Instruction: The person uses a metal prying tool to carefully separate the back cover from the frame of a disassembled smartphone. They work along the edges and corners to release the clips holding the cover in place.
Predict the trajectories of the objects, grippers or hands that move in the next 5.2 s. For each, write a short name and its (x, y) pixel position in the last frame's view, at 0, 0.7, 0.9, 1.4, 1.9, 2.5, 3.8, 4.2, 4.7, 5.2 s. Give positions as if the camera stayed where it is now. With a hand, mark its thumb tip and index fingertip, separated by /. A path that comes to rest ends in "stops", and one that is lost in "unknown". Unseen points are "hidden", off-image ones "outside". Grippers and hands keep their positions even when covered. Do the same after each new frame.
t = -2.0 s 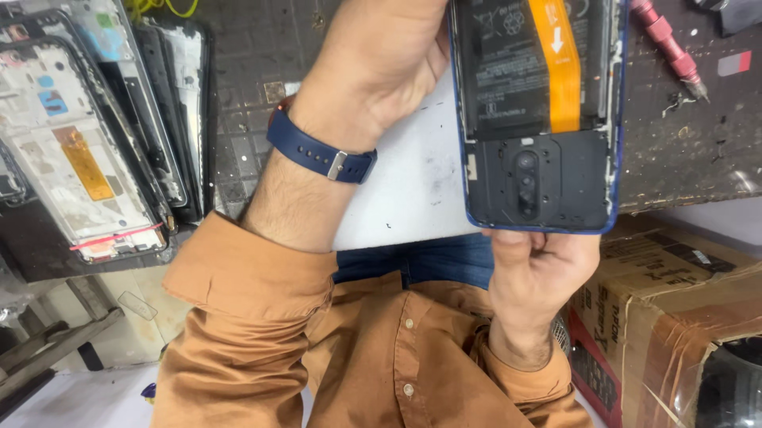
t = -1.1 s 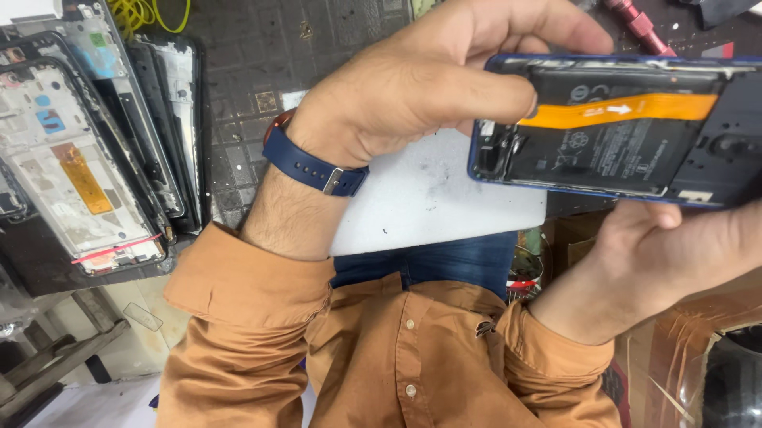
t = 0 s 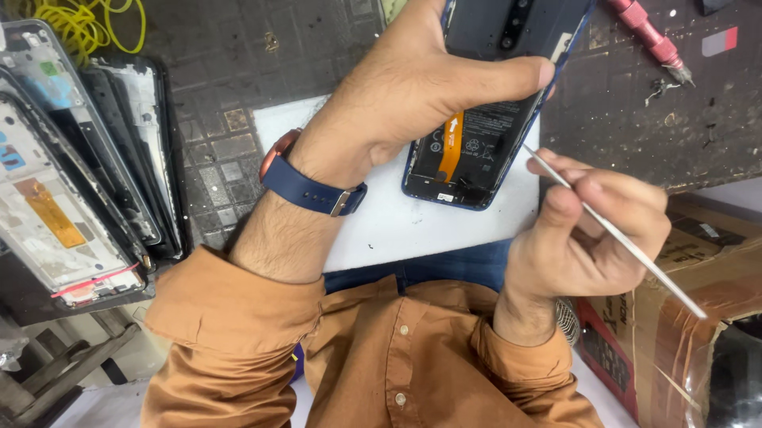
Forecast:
blue smartphone with exposed battery: (495, 83) (498, 98) (496, 98) (497, 102) (493, 106) (493, 115) (480, 116) stops
metal tweezers (prying tool): (614, 232) (567, 223) (554, 220) (553, 222) (554, 233) (559, 237) (544, 193) (533, 187) (532, 162) (568, 136)
left hand: (541, 75)/(536, 24) (540, 91)/(540, 49) (538, 91)/(536, 52) (543, 95)/(542, 32) (533, 106)/(534, 50) (533, 117)/(537, 73) (527, 97)/(539, 82) (524, 101)/(529, 92) (519, 101)/(529, 96) (521, 105)/(531, 89)
right hand: (566, 193)/(597, 189) (545, 175)/(575, 191) (535, 173)/(564, 187) (535, 175)/(565, 191) (535, 183)/(564, 205) (536, 193)/(569, 209) (518, 139)/(536, 131) (520, 136)/(535, 130) (518, 130)/(543, 131) (566, 118)/(580, 112)

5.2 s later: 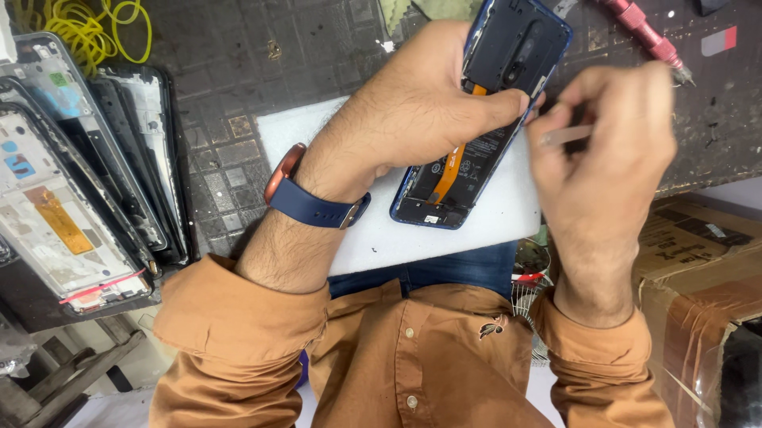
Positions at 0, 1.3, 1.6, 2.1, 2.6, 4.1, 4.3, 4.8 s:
blue smartphone with exposed battery: (481, 113) (497, 109) (493, 111) (492, 114) (491, 111) (486, 117) stops
metal tweezers (prying tool): (571, 134) (706, 92) (705, 92) (697, 85) (637, 239) (557, 243) (550, 242) (519, 237)
left hand: (524, 105)/(534, 89) (559, 88)/(567, 77) (561, 90)/(565, 83) (555, 94)/(562, 81) (553, 93)/(556, 84) (543, 97)/(540, 87) (543, 95)/(540, 86) (538, 94)/(527, 55)
right hand: (569, 117)/(583, 111) (605, 58)/(594, 82) (612, 66)/(603, 77) (638, 67)/(610, 84) (593, 216)/(614, 203) (526, 196)/(566, 212) (523, 193)/(556, 207) (509, 182)/(524, 207)

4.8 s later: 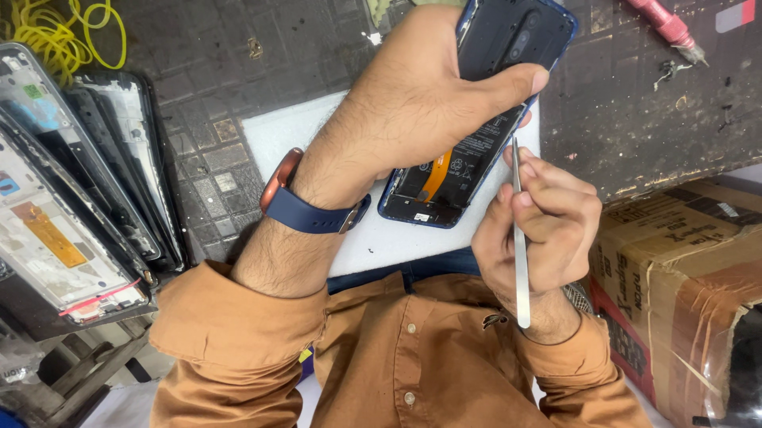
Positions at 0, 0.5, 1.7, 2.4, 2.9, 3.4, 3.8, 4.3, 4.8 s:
metal tweezers (prying tool): (519, 233) (523, 235) (536, 241) (546, 234) (569, 250) (564, 249) (565, 251) (563, 251) (558, 254)
left hand: (535, 80)/(523, 37) (536, 80)/outside (539, 81)/(526, 22) (536, 89)/(525, 27) (543, 99)/(530, 12) (540, 100)/(528, 26) (542, 106)/(531, 27) (535, 107)/(529, 27) (536, 98)/(515, 48)
right hand: (507, 175)/(523, 201) (507, 172)/(526, 199) (511, 173)/(539, 194) (520, 166)/(554, 184) (526, 196)/(569, 198) (517, 193)/(559, 203) (519, 196)/(562, 206) (517, 194)/(557, 205) (506, 174)/(534, 192)

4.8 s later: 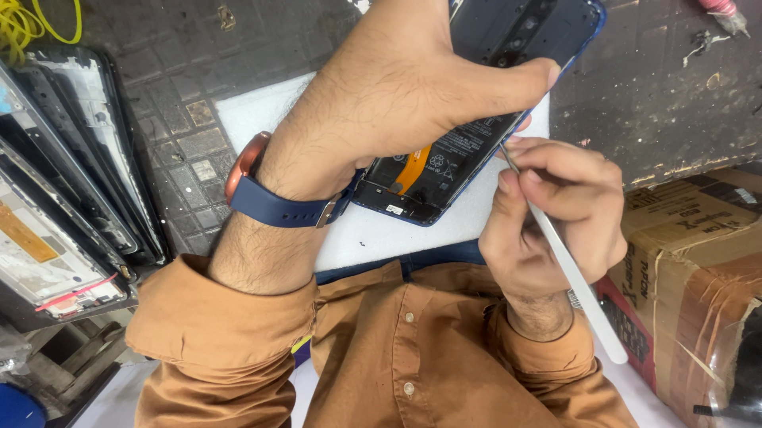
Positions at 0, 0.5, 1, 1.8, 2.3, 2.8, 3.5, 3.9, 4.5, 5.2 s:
metal tweezers (prying tool): (561, 252) (651, 194) (631, 170) (631, 173) (627, 182) (605, 238) (622, 220) (591, 237) (620, 222) (605, 227)
left hand: (543, 77)/(521, 19) (540, 74)/outside (546, 76)/outside (548, 84)/(533, 1) (542, 83)/outside (543, 74)/(522, 11) (542, 76)/(525, 2) (533, 75)/outside (543, 79)/(533, 12) (545, 81)/outside
right hand: (506, 163)/(537, 184) (595, 176)/(598, 157) (576, 161)/(589, 149) (572, 157)/(592, 154) (552, 160)/(586, 156) (523, 167)/(565, 164) (530, 166)/(573, 162) (514, 161)/(550, 164) (546, 195)/(585, 168) (532, 185)/(572, 173)

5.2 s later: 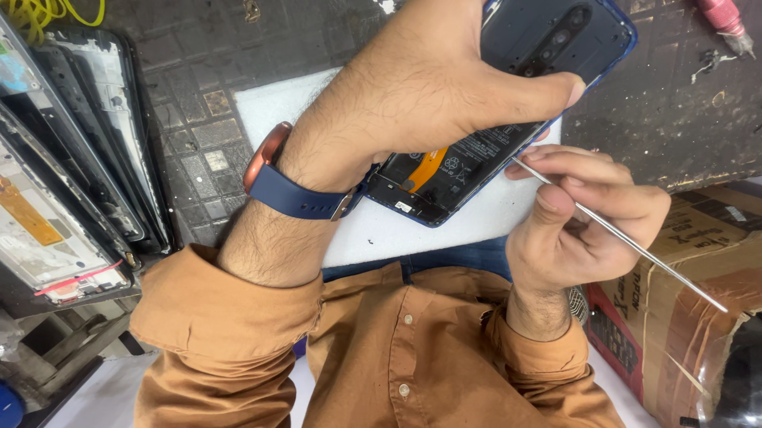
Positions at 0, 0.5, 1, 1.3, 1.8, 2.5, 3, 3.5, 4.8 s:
blue smartphone with exposed battery: (498, 106) (495, 104) (498, 96) (494, 107) (487, 111) (489, 111) (490, 117) (436, 140) (430, 149)
metal tweezers (prying tool): (619, 234) (585, 260) (703, 208) (690, 209) (735, 229) (671, 208) (708, 199) (696, 187) (655, 153)
left hand: (569, 88)/(559, 6) (556, 88)/(549, 4) (573, 112)/(586, 64) (573, 134)/(583, 94) (563, 132)/(578, 85) (567, 123)/(586, 70) (563, 149)/(574, 65) (526, 147)/(544, 38) (534, 117)/(531, 20)
right hand: (548, 191)/(587, 180) (509, 175)/(547, 185) (622, 170)/(642, 156) (614, 167)/(630, 162) (678, 171)/(656, 141) (630, 168)/(667, 163) (761, 230)/(702, 152) (753, 204)/(721, 116) (640, 148)/(665, 145)

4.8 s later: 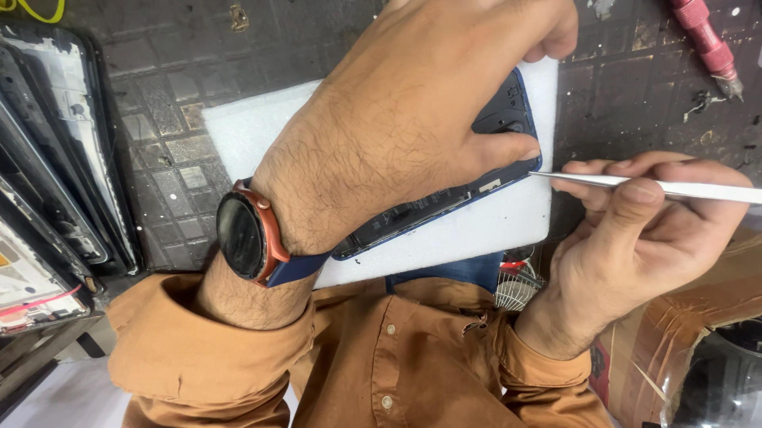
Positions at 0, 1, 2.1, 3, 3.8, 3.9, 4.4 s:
metal tweezers (prying tool): (652, 187) (647, 185) (649, 152) (654, 169) (645, 165) stops
left hand: (539, 146)/(550, 51) (529, 138)/(541, 48) (527, 144)/(534, 62) (522, 145)/(528, 63) (524, 142)/(526, 64) (521, 143)/(525, 64) (518, 143)/(524, 64)
right hand: (640, 183)/(661, 178) (621, 171)/(616, 177) (614, 142)/(594, 156) (617, 150)/(591, 164) (609, 153)/(585, 164) stops

